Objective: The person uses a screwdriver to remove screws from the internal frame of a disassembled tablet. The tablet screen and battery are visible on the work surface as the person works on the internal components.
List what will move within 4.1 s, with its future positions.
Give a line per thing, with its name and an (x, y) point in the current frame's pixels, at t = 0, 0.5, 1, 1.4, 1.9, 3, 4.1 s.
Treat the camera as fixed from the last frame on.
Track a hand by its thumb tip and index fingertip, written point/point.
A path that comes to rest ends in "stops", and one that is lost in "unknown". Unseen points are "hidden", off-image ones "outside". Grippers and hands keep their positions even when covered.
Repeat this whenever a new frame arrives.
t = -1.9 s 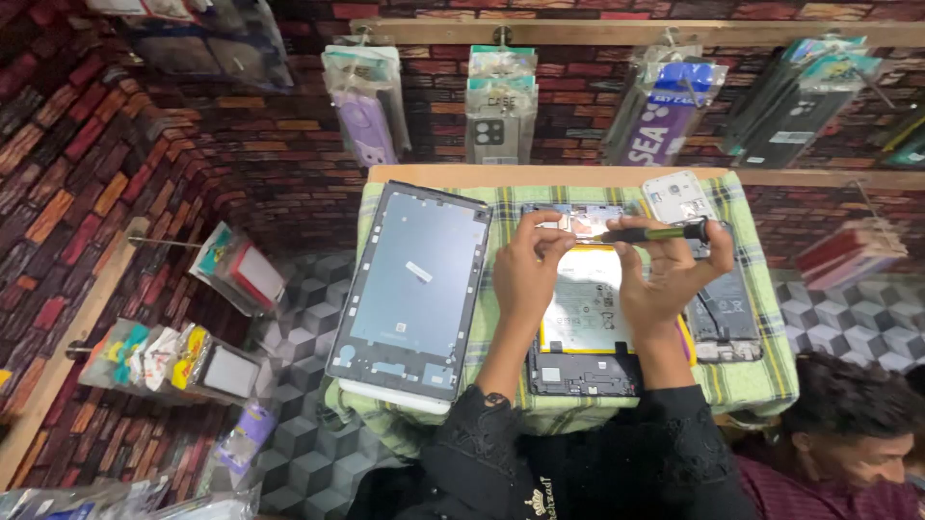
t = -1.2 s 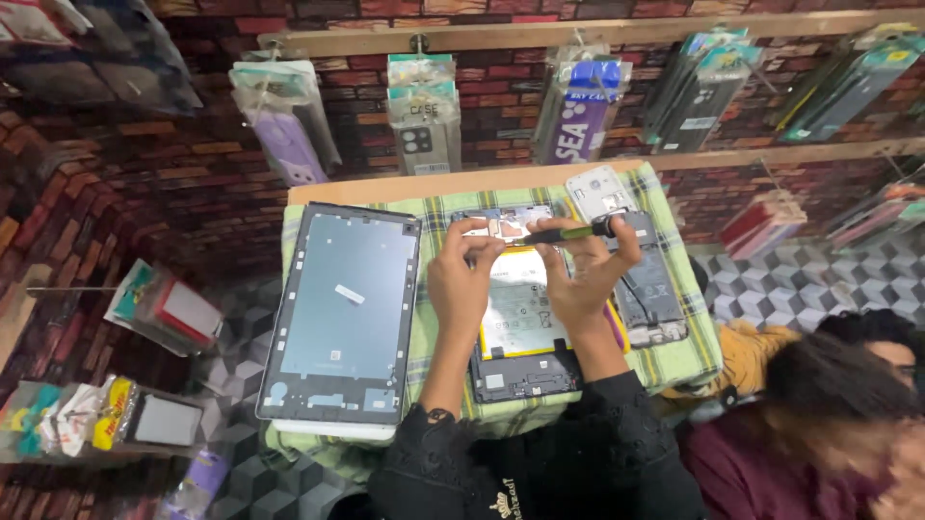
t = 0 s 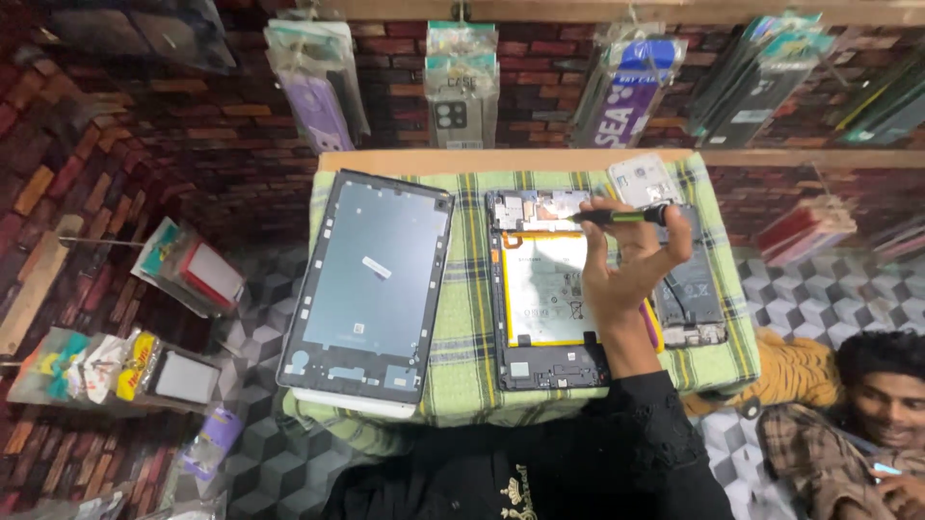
black and green screwdriver: (616, 217) (619, 201) (625, 198) (647, 197) (644, 203) (629, 213) (633, 215)
left hand: (678, 481)/(673, 454) (681, 502)/(672, 475) (670, 498)/(661, 471) (684, 491)/(674, 464) (651, 452)/(639, 427) (552, 219)/(538, 199) (556, 220)/(547, 202)
right hand: (589, 219)/(655, 209) (592, 207)/(654, 194) (603, 200)/(671, 190) (621, 200)/(693, 191) (616, 205)/(692, 196) (600, 221)/(688, 200) (606, 220)/(693, 204)

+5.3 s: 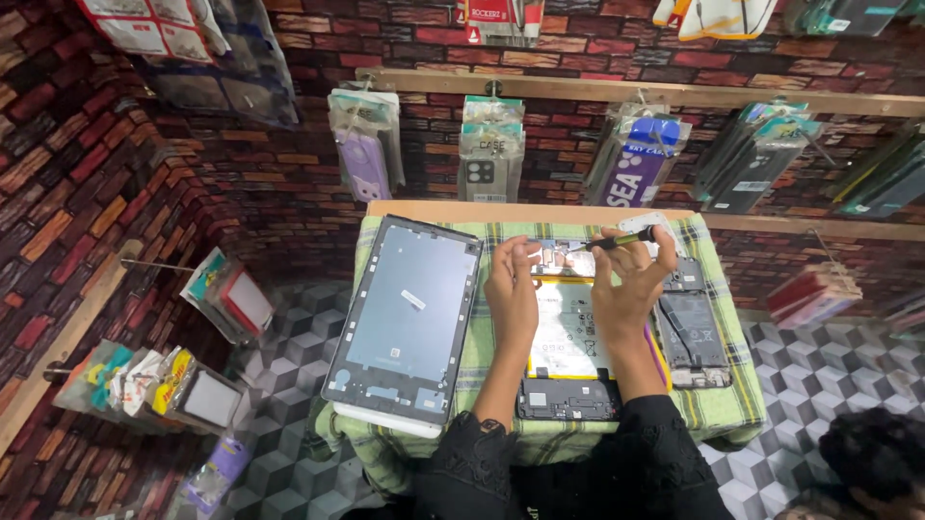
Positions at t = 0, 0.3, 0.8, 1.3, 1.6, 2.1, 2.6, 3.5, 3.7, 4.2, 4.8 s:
black and green screwdriver: (616, 240) (611, 239) (596, 217) (594, 219) (601, 220) (608, 226) (604, 233) (610, 229) (616, 229) (602, 232) (605, 235)
left hand: (518, 246)/(528, 241) (520, 245)/(530, 239) (524, 249)/(533, 242) (522, 249)/(532, 243) (521, 250)/(531, 242) (519, 249)/(530, 242) (511, 251)/(524, 242) (433, 371)/(432, 358) (446, 371)/(443, 363) (429, 363)/(431, 361) (517, 329)/(511, 316)
right hand: (597, 250)/(649, 228) (595, 249)/(642, 225) (581, 227)/(618, 185) (589, 228)/(617, 191) (594, 227)/(627, 193) (600, 235)/(637, 208) (590, 236)/(633, 216) (600, 238)/(643, 213) (602, 235)/(653, 208) (595, 241)/(633, 217) (586, 240)/(634, 217)

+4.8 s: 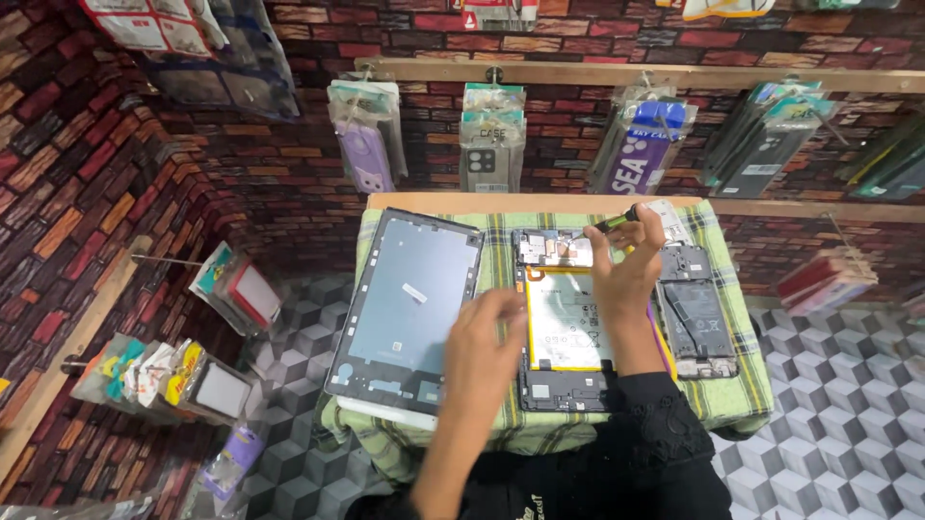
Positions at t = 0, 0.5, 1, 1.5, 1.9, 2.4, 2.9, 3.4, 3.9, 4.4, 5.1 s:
black and green screwdriver: (611, 222) (610, 224) (613, 228) (636, 233) (632, 237) (628, 239) (601, 232) (595, 229) (587, 215) (595, 218) (599, 218)
left hand: (523, 319)/(517, 306) (551, 245)/(540, 230) (545, 245)/(535, 231) (543, 246)/(537, 232) (547, 247)/(543, 230) (549, 247)/(544, 231) (527, 242)/(527, 223) (533, 242)/(527, 223) (535, 240)/(528, 223) (542, 233)/(534, 216) (454, 388)/(446, 384)
right hand: (592, 229)/(641, 204) (601, 232)/(644, 204) (597, 235)/(648, 209) (613, 233)/(685, 219) (604, 243)/(679, 224) (604, 243)/(678, 228) (589, 243)/(631, 222) (588, 238)/(625, 214) (578, 227)/(609, 190) (586, 225)/(623, 193) (600, 224)/(631, 199)

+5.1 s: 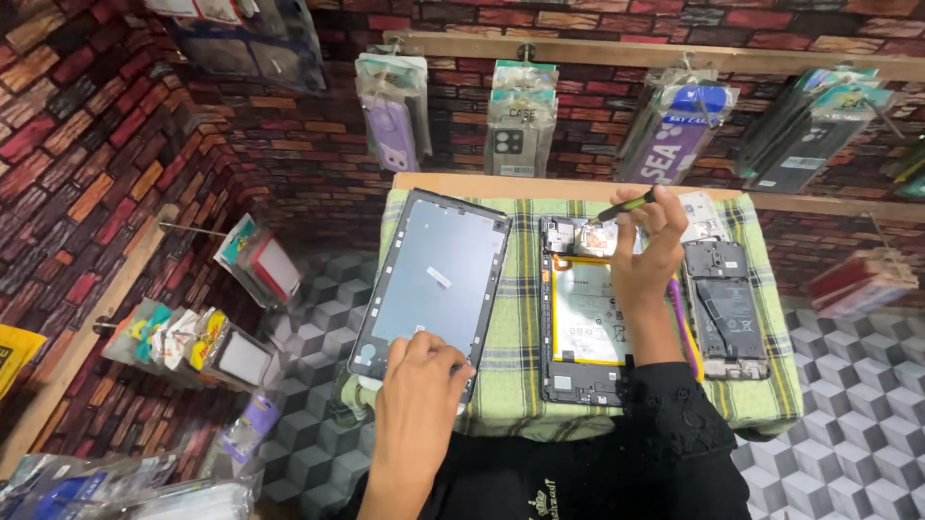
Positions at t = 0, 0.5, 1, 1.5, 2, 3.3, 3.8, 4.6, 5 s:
black and green screwdriver: (624, 207) (630, 207) (629, 205) (626, 204) (626, 205) (627, 206) (621, 210) (621, 209) (661, 220)
left hand: (468, 370)/(460, 365) (455, 362)/(448, 363) (439, 344)/(429, 338) (549, 339)/(543, 332) (572, 225)/(556, 230) (566, 222)/(551, 212) stops
right hand: (624, 213)/(659, 188) (615, 209)/(665, 188) (615, 211)/(666, 184) (616, 212)/(658, 185) (617, 216)/(663, 185) (609, 213)/(663, 186) (604, 217)/(656, 190) (590, 218)/(655, 190) (628, 220)/(720, 218)

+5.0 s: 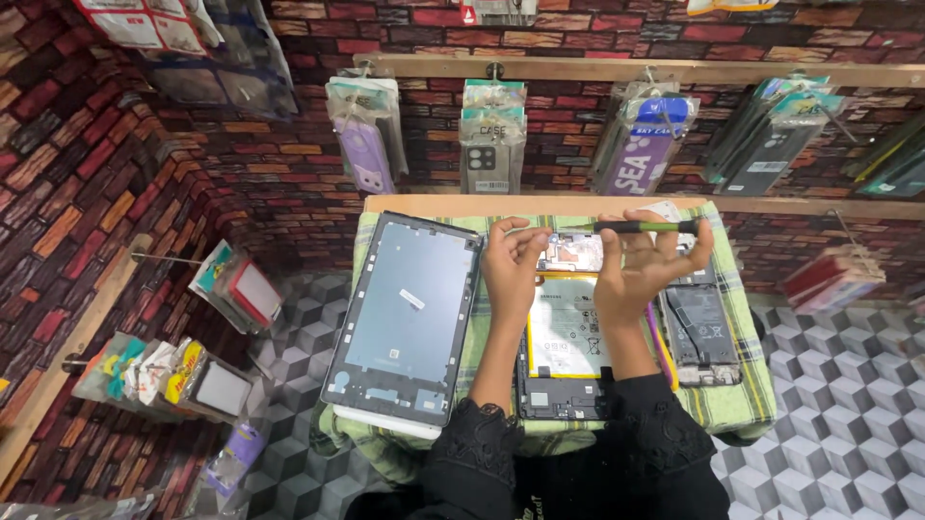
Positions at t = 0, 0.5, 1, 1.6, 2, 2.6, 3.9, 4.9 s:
black and green screwdriver: (639, 227) (628, 228) (626, 228) (603, 227) (598, 226) (596, 221) (696, 221) (688, 215)
left hand: (544, 236)/(531, 224) (546, 234)/(529, 219) (549, 234)/(530, 218) (509, 228)/(512, 221) (508, 228)/(519, 225) (474, 329)/(476, 321) (491, 334)/(486, 309) (462, 338)/(471, 320)
right hand: (607, 228)/(695, 223) (595, 234)/(679, 215) (594, 234)/(676, 216) (579, 241)/(641, 214) (575, 240)/(635, 208) (573, 235)/(630, 200) (664, 220)/(760, 226) (657, 217)/(749, 216)

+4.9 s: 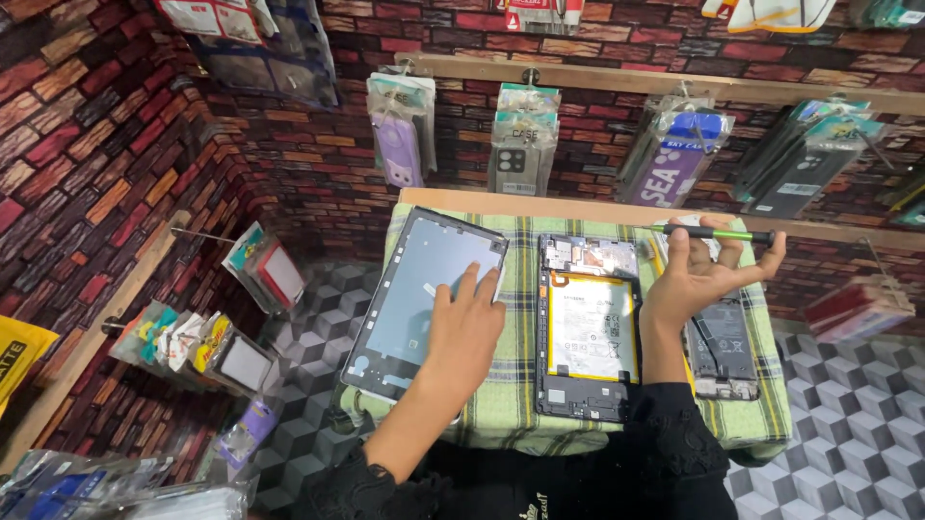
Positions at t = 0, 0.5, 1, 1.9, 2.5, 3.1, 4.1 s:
black and green screwdriver: (711, 233) (706, 231) (702, 234) (697, 234) (699, 235) (667, 235) (674, 238)
left hand: (475, 337)/(485, 320) (487, 329)/(489, 320) (490, 326)/(492, 318) (495, 331)/(497, 322) (595, 261)/(593, 256) (590, 250)/(589, 247) (593, 250)/(597, 248)
right hand: (680, 232)/(774, 238) (677, 234)/(770, 237) (674, 235)/(765, 238) (667, 236)/(760, 236) (666, 236)/(761, 235) (637, 244)/(724, 226) (642, 247)/(731, 229)

